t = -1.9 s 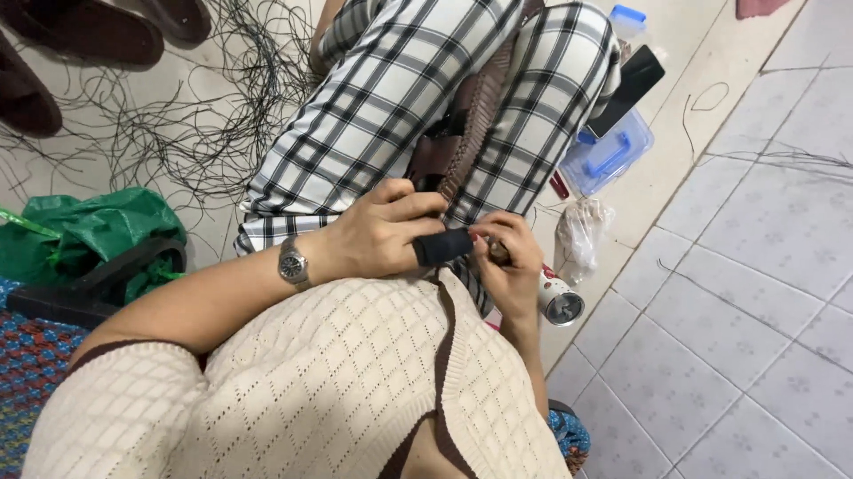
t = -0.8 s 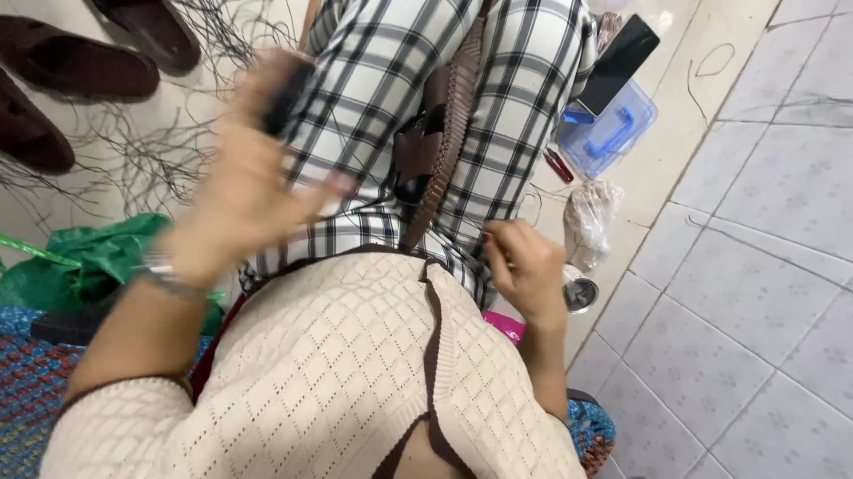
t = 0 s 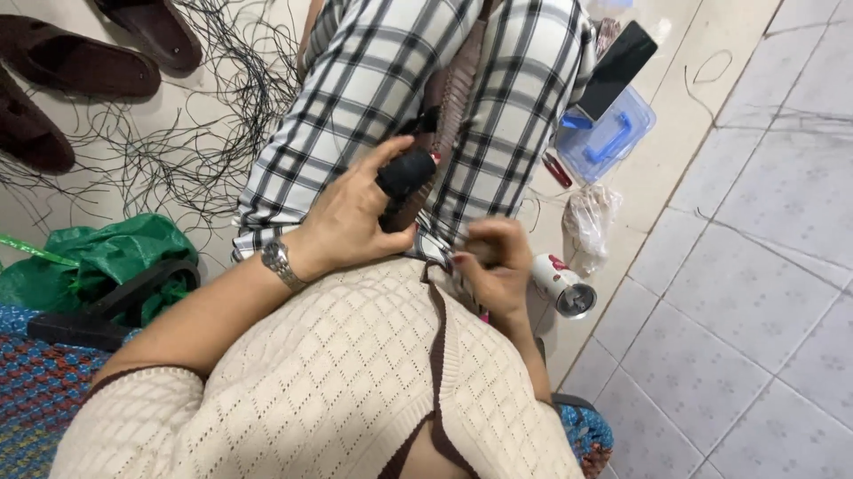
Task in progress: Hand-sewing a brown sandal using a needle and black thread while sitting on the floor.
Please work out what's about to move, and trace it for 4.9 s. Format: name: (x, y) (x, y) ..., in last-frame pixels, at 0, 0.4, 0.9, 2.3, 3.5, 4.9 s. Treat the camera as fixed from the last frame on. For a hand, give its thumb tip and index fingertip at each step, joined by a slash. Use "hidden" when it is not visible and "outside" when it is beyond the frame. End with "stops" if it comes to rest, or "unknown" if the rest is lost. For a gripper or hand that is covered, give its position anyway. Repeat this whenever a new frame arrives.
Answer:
brown sandal: (446, 113) (436, 114) (433, 114) (431, 102) (436, 109) (433, 120)
wooden-handled sewing awl: (477, 255) hidden hidden (420, 205) (471, 238) (465, 244)
left hand: (407, 230)/(412, 177) (399, 227)/(363, 217) (404, 224)/(367, 226) (370, 225)/(377, 209) (387, 214)/(378, 212) (394, 214)/(379, 176)
right hand: (486, 255)/(494, 233) (526, 246)/(551, 217) (436, 227)/(411, 200) (417, 211)/(419, 165) (441, 219)/(442, 209) (433, 238)/(430, 234)

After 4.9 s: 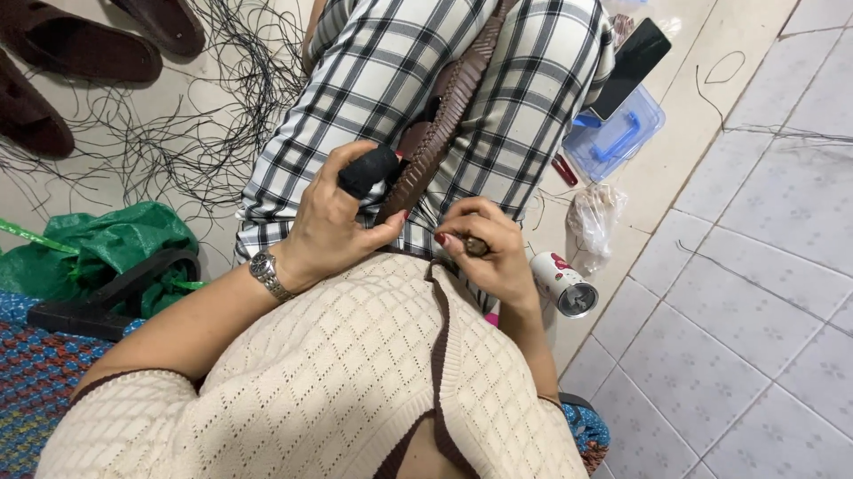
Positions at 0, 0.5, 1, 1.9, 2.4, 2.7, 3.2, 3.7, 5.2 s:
brown sandal: (444, 117) (442, 116) (438, 117) (434, 123) (425, 117) (417, 127) (414, 118) (403, 135) (444, 140)
wooden-handled sewing awl: (472, 245) hidden hidden (612, 268) (553, 238) (530, 226) stops
red thread snips: (564, 169) (564, 169) (564, 169) (564, 169) (564, 169) (562, 158) (563, 166) (710, 164) (594, 193)
black sewing thread: (426, 226) (439, 228) (450, 235) (456, 246) hidden hidden hidden hidden (460, 135)
left hand: (401, 212)/(386, 172) (399, 221)/(387, 169) (398, 216)/(382, 162) (392, 219)/(363, 216) (381, 222)/(357, 202) (384, 226)/(366, 209) (386, 216)/(369, 186) (281, 221)/(291, 177) (506, 64)/(568, 85)
right hand: (440, 238)/(437, 234) (475, 237)/(474, 229) (512, 243)/(506, 239) (642, 250)/(669, 234) (525, 208)/(521, 197) (547, 172)/(562, 159) (554, 172)/(559, 175) (650, 145)/(655, 123) (560, 194)/(582, 168)

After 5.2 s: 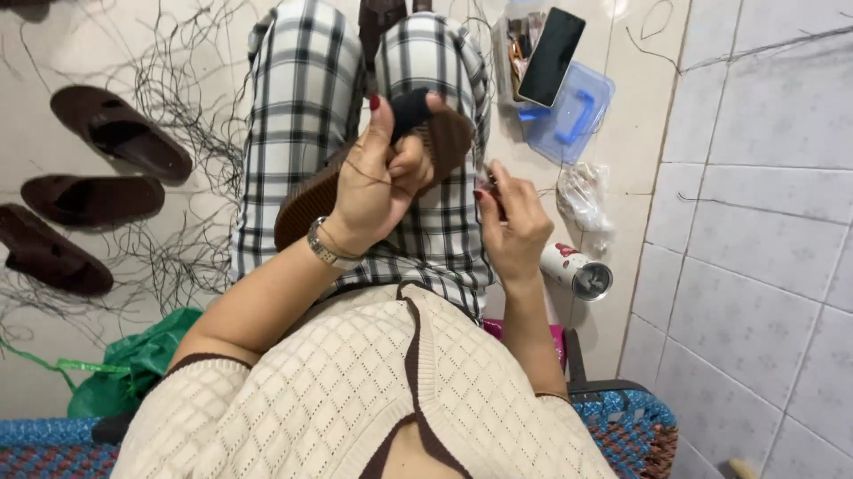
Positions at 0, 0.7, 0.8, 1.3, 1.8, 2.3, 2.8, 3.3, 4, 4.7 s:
red thread snips: (490, 184) (469, 173) (470, 170) (465, 164) (455, 153) (459, 147) (528, 205) (415, 219) (412, 222) (287, 231)
black sewing thread: (367, 173) (400, 186) (406, 186) (414, 183) (411, 199) (396, 210) hidden hidden (295, 245) (257, 275)
left hand: (377, 106)/(438, 103) (420, 139)/(468, 154) (425, 135)/(465, 171) (434, 135)/(442, 183) (430, 151)/(455, 184) (418, 159)/(429, 192) (210, 218)/(176, 255) (310, 243)/(297, 241) (273, 229)/(286, 227) (256, 272)/(262, 290)
right hand: (483, 192)/(494, 163) (467, 166)/(475, 146) (468, 164)/(473, 146) (464, 159)/(458, 131) (456, 166)/(453, 137) (453, 149)/(455, 133) (522, 171)/(521, 158) (389, 228)/(386, 197) (384, 234)/(381, 204) (291, 235)/(278, 221)

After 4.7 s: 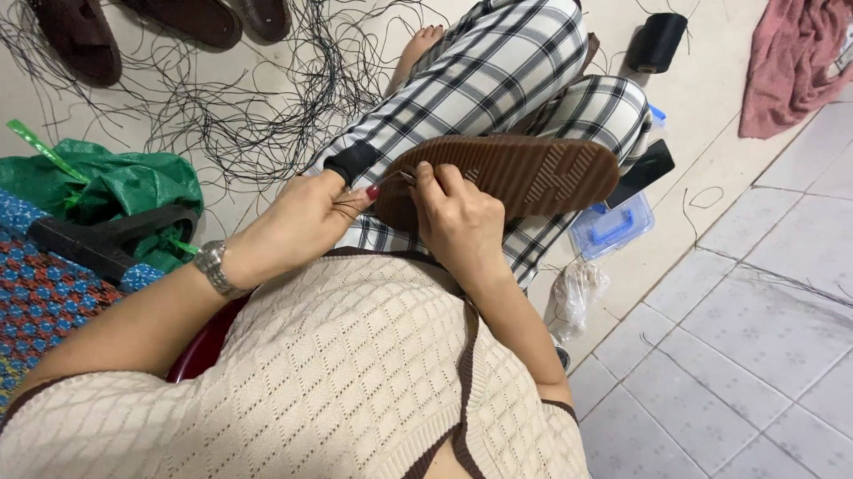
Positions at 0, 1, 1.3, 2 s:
brown sandal: (500, 180) (490, 183) (476, 167) outside
red thread snips: (411, 180) (607, 234) (550, 226) (588, 255)
left hand: (367, 198)/(349, 214) (321, 157)/(324, 166) (400, 179)/(407, 171) (318, 151)/(304, 125)
right hand: (417, 186)/(421, 169) (594, 212)/(629, 195) (567, 189)/(580, 185) (579, 246)/(585, 242)

